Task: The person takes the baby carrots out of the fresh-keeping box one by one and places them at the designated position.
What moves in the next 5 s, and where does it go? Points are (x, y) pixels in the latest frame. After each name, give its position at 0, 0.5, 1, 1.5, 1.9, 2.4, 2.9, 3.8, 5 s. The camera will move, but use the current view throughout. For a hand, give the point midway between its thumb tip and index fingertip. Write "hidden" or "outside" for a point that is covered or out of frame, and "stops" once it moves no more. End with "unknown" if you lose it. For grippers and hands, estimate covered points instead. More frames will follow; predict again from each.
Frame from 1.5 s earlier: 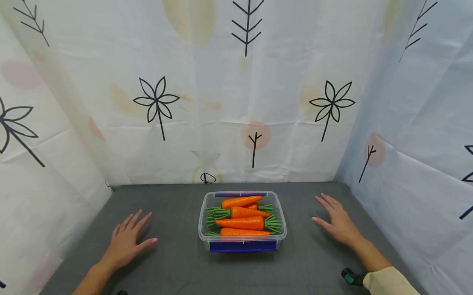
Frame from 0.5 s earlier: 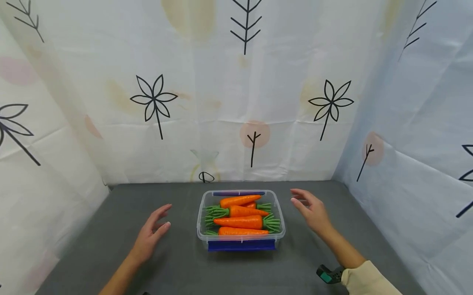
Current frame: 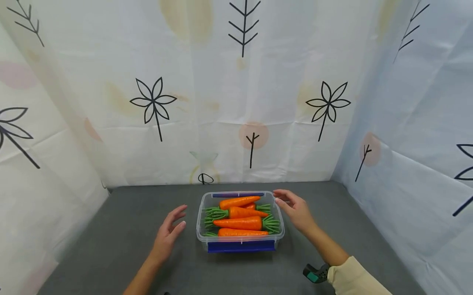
orange toy carrot with green top: (246, 223) (246, 223) (246, 223) (246, 223) (247, 223) (245, 214) (255, 193) (278, 187) (289, 198)
left hand: (182, 216) (194, 218) (201, 221) stops
right hand: (274, 198) (258, 205) (247, 217) (246, 223) (246, 224) (245, 213) (256, 193) (280, 188) (290, 199)

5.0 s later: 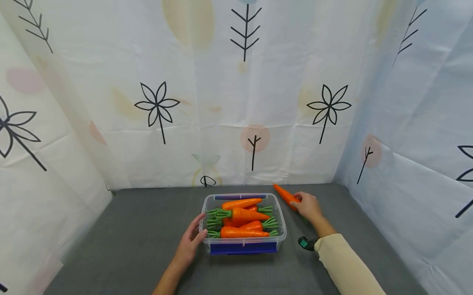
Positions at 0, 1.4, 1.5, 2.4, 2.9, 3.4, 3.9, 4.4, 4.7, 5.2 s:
orange toy carrot with green top: (244, 215) (244, 215) (244, 215) (244, 215) (244, 215) (243, 216) (241, 219) (244, 208) (248, 199) (264, 185)
right hand: (292, 201) (275, 184) (272, 184) (249, 206) (245, 214) (244, 218) (241, 222) (245, 209) (249, 201) (266, 188)

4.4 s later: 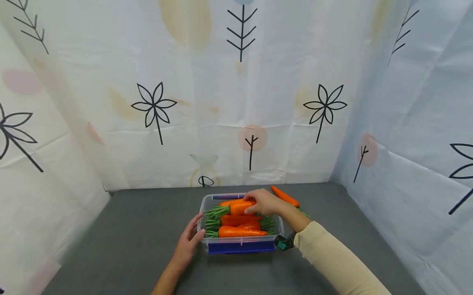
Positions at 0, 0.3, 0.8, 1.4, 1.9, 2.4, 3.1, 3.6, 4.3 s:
orange toy carrot with green top: (241, 207) (245, 198) (261, 184) (281, 184) (291, 189) (294, 192) (296, 195) stops
right hand: (242, 208) (246, 201) (263, 187) (282, 187) (294, 191) (298, 196) (301, 199) (301, 199) (291, 183)

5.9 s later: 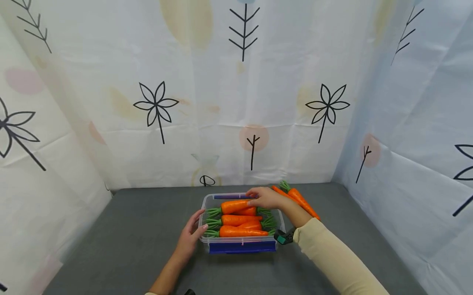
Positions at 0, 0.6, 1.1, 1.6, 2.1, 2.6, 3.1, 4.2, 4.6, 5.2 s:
orange toy carrot with green top: (234, 206) (234, 209) (233, 209) (237, 206) (248, 195) (265, 189) (282, 185) (306, 192) (306, 194) (307, 196)
right hand: (245, 201) (245, 210) (242, 209) (248, 203) (261, 195) (279, 193) (295, 192) (317, 201) (317, 205) (315, 198)

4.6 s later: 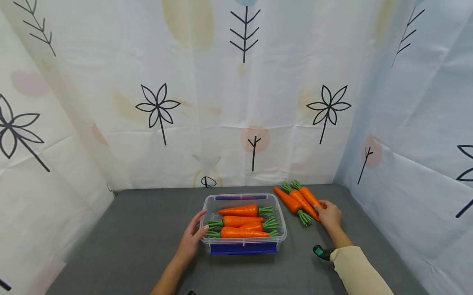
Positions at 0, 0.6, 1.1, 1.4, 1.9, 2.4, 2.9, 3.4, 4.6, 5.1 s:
orange toy carrot with green top: (236, 233) (236, 233) (236, 233) (236, 233) (236, 233) (236, 233) (236, 233) (235, 233) (242, 219) (253, 203)
right hand: (318, 205) (316, 199) (303, 192) (296, 192) (279, 194) (263, 202) (248, 218) (240, 231) (247, 218) (260, 205)

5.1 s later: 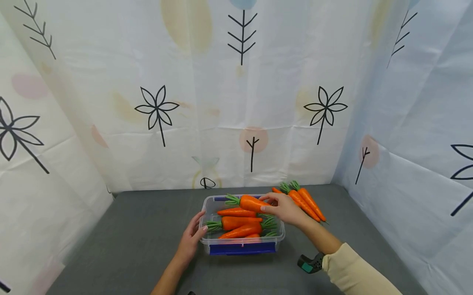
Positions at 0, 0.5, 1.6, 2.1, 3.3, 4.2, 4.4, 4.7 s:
orange toy carrot with green top: (252, 203) (270, 193) (304, 190) (312, 192) (321, 200) stops
right hand: (259, 205) (277, 197) (312, 194) (319, 196) (328, 207) (322, 200) (315, 201) (302, 205)

